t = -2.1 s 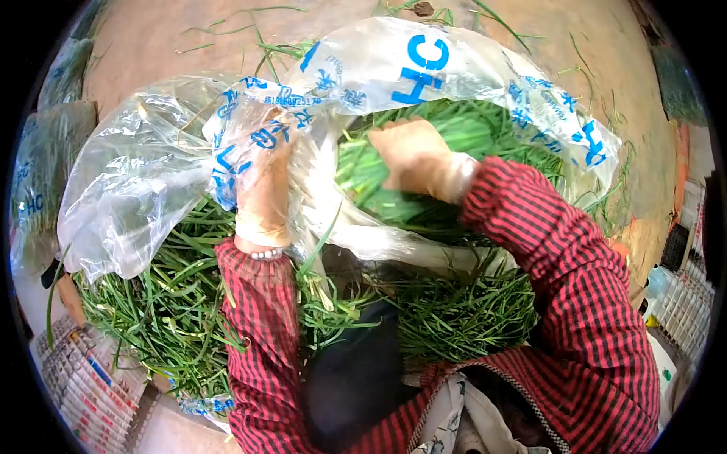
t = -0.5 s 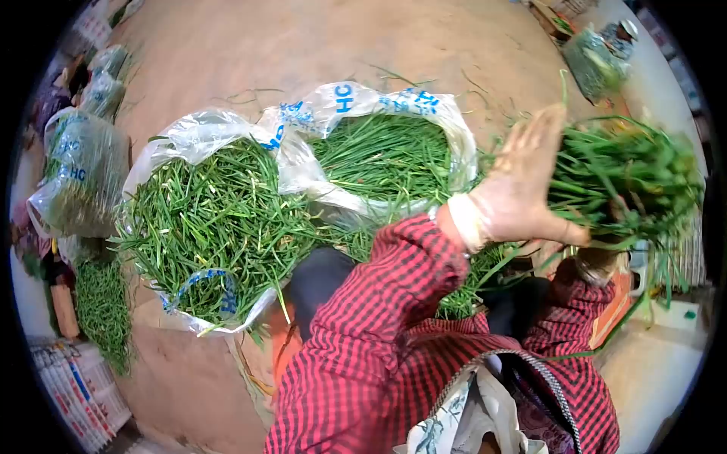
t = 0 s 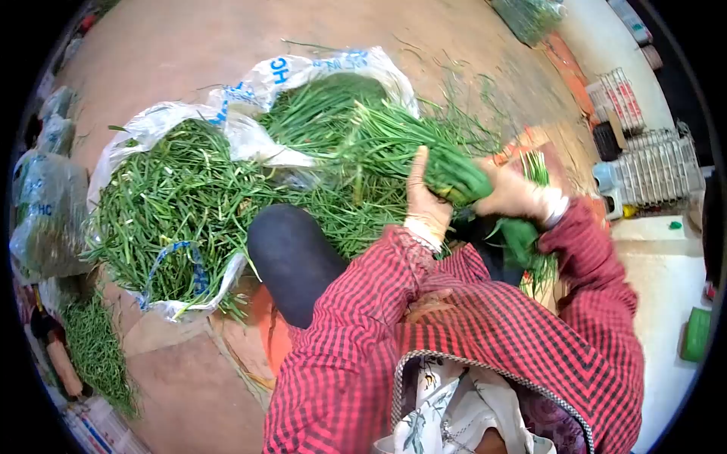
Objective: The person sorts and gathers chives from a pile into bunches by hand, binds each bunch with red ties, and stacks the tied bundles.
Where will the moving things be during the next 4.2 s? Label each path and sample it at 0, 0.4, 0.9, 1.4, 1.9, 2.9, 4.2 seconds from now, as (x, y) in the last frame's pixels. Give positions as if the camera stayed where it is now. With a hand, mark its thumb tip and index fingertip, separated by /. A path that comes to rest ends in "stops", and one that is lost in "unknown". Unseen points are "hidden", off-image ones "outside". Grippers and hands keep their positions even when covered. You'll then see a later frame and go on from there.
bunch of green chives: (437, 168) (449, 171) (453, 171) (458, 128) (449, 137) (453, 202) (410, 256)
left hand: (421, 150)/(441, 146) (490, 178)/(505, 173) (502, 178)/(512, 179) (514, 250)/(513, 247) (520, 205)/(530, 202) (451, 184)/(460, 186) (408, 333)/(407, 325)
right hand: (478, 210)/(468, 161) (488, 180)/(466, 148) (510, 182)/(488, 164) (506, 126)/(493, 103) (499, 121)/(481, 99) (471, 256)/(470, 220) (427, 153)/(422, 149)

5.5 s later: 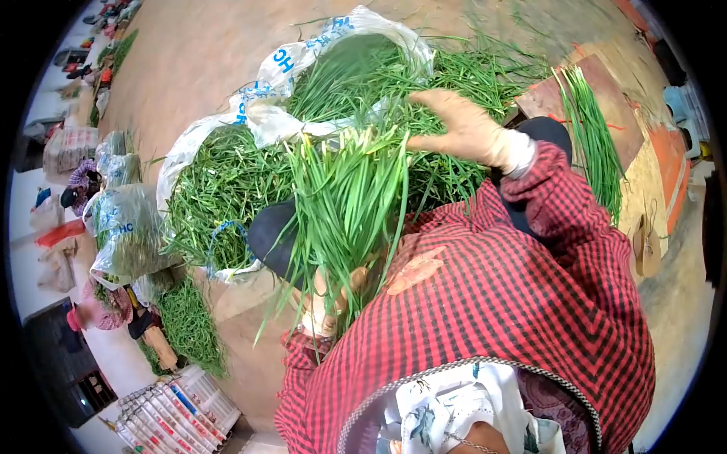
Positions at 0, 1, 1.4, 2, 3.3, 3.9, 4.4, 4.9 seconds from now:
bunch of green chives: (344, 210) (357, 216) (358, 235) (356, 238) (320, 240) (330, 233) stops
left hand: (360, 272)/(357, 254) (327, 291)/(324, 268) (327, 269)/(339, 257) (301, 295)/(314, 245) (289, 298)/(272, 262) (295, 289)/(280, 263) (294, 286)/(281, 262) (294, 284)/(285, 257)
right hand: (418, 139)/(419, 104) (429, 124)/(419, 116) (375, 246)/(321, 176) (429, 134)/(429, 125) (455, 104)/(450, 87) (401, 121)/(401, 127) (391, 197)/(395, 206) (389, 230)/(396, 220)

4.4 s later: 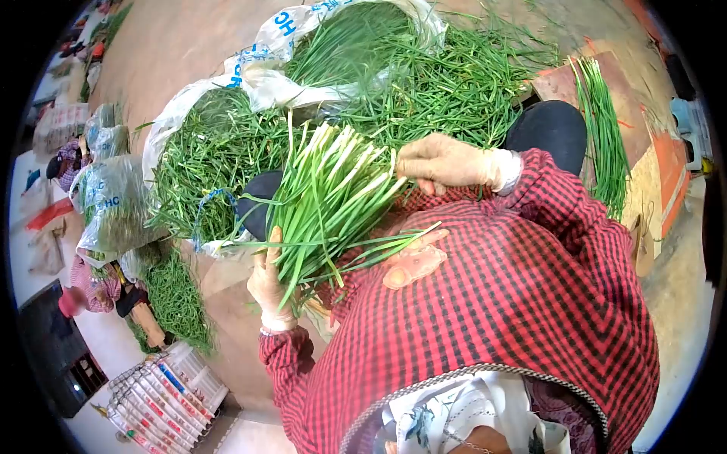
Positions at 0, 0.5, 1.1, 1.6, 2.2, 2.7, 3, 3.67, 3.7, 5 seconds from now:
bunch of green chives: (324, 202) (330, 204) (349, 214) (360, 208) (364, 209) (359, 201) (366, 200) (363, 197) (360, 192) (353, 177)
left hand: (287, 261)/(274, 234) (287, 259)/(279, 228) (309, 259)/(304, 220) (314, 257)/(324, 209) (312, 250)/(317, 215) (311, 247)/(306, 211) (308, 241)/(319, 205) (300, 235)/(307, 197) (297, 234)/(299, 195) (357, 246)/(344, 225)
right hand: (402, 166)/(405, 177) (397, 202)/(403, 192) (376, 176)/(371, 164) (356, 176)/(366, 150) (420, 165)/(430, 178) (426, 115)/(424, 109) (381, 153)/(372, 148) (442, 107)/(438, 119) (451, 97)/(446, 107) (378, 145)/(374, 127)

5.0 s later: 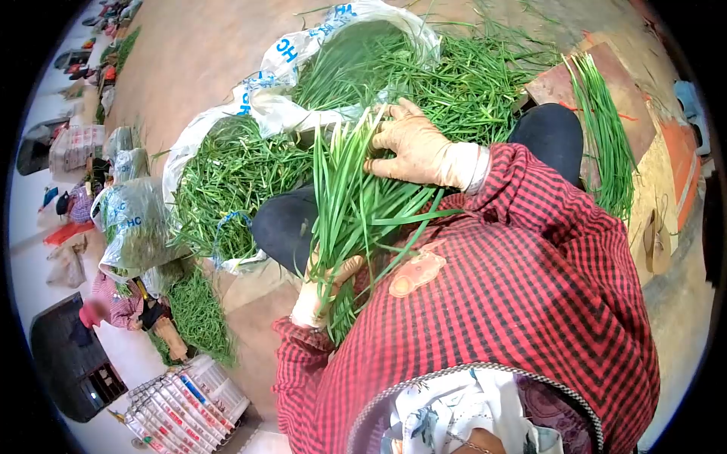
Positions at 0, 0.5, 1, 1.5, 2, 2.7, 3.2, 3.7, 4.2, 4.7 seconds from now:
bunch of green chives: (352, 199) (335, 190) (316, 185) (323, 202) (332, 206) (348, 205) (310, 135) (438, 71) (441, 103) (452, 115)
left hand: (358, 262)/(347, 243) (327, 263)/(311, 229) (304, 269)/(301, 261) (313, 299)/(314, 283) (315, 297)/(317, 281) (338, 279)/(329, 253) (324, 209)/(276, 168) (447, 174)/(411, 100) (383, 118)/(355, 91) (276, 122)/(272, 119)
right hand: (371, 168)/(369, 151) (410, 93)/(404, 91) (405, 146)/(394, 84) (438, 93)/(438, 88) (418, 145)/(411, 151) (390, 128)/(392, 132) (405, 146)/(381, 123) (424, 77)/(407, 65) (457, 125)/(424, 110) (473, 148)/(445, 123)

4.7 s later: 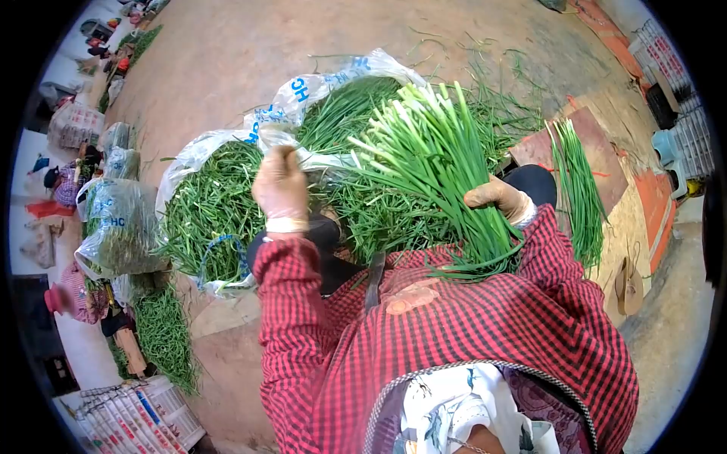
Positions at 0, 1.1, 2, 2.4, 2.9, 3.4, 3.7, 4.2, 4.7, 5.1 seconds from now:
bunch of green chives: (452, 170) (468, 161) (402, 217) (425, 222) (391, 200) (300, 182) (370, 150) (513, 145) (620, 200) (594, 192)
left hand: (299, 153)/(296, 150) (290, 189)/(269, 177) (356, 171)/(373, 137) (373, 169)/(389, 138) (315, 135)/(321, 124) (199, 156)/(206, 150) (346, 91)/(327, 66) (379, 136)/(382, 128) (402, 128)/(403, 123) (411, 144)/(411, 142)
right hand: (467, 199)/(444, 177) (485, 188)/(457, 173) (413, 228)/(414, 195) (370, 183)/(348, 148) (394, 197)/(371, 154) (451, 136)/(451, 109) (354, 189)/(339, 91) (579, 99)/(559, 79) (671, 150)/(660, 137) (593, 143)/(599, 135)

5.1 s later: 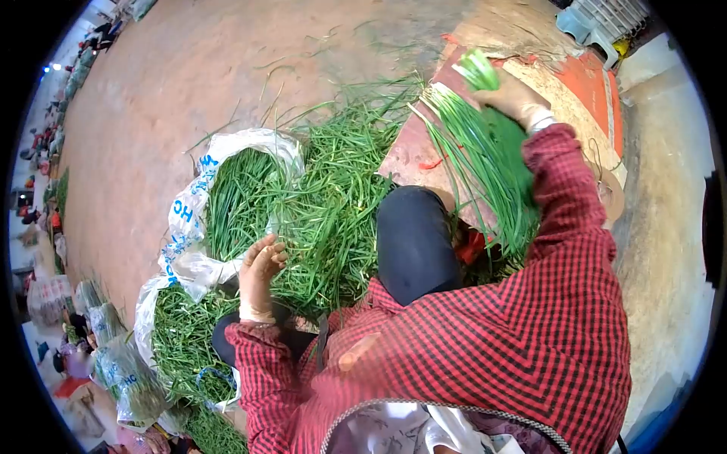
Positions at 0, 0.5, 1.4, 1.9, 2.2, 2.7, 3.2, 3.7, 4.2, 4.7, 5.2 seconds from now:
bunch of green chives: (509, 142) (486, 138) (493, 110) stops
bunch of green chives: hidden hidden hidden hidden hidden hidden (242, 202) (242, 202) (245, 216) (248, 222) (237, 228)
left hand: (267, 247)/(270, 237) (199, 270)/(203, 264) (399, 122)/(406, 131) (439, 116)/(436, 120) (445, 114)/(447, 123) (385, 115)/(381, 127) (230, 274)/(216, 255) (229, 276)/(221, 267) (212, 266)/(201, 261) (210, 271)/(202, 265) (193, 272)/(197, 268)
right hand: (475, 99)/(482, 79) (427, 79)/(437, 61) (458, 139)/(461, 140) (459, 113)/(467, 77) (454, 120)/(463, 82) (456, 118)/(463, 84) (325, 150)/(308, 130) (228, 251)/(210, 232) (238, 264)/(231, 262) (235, 267)/(229, 264) (218, 244)/(210, 233)

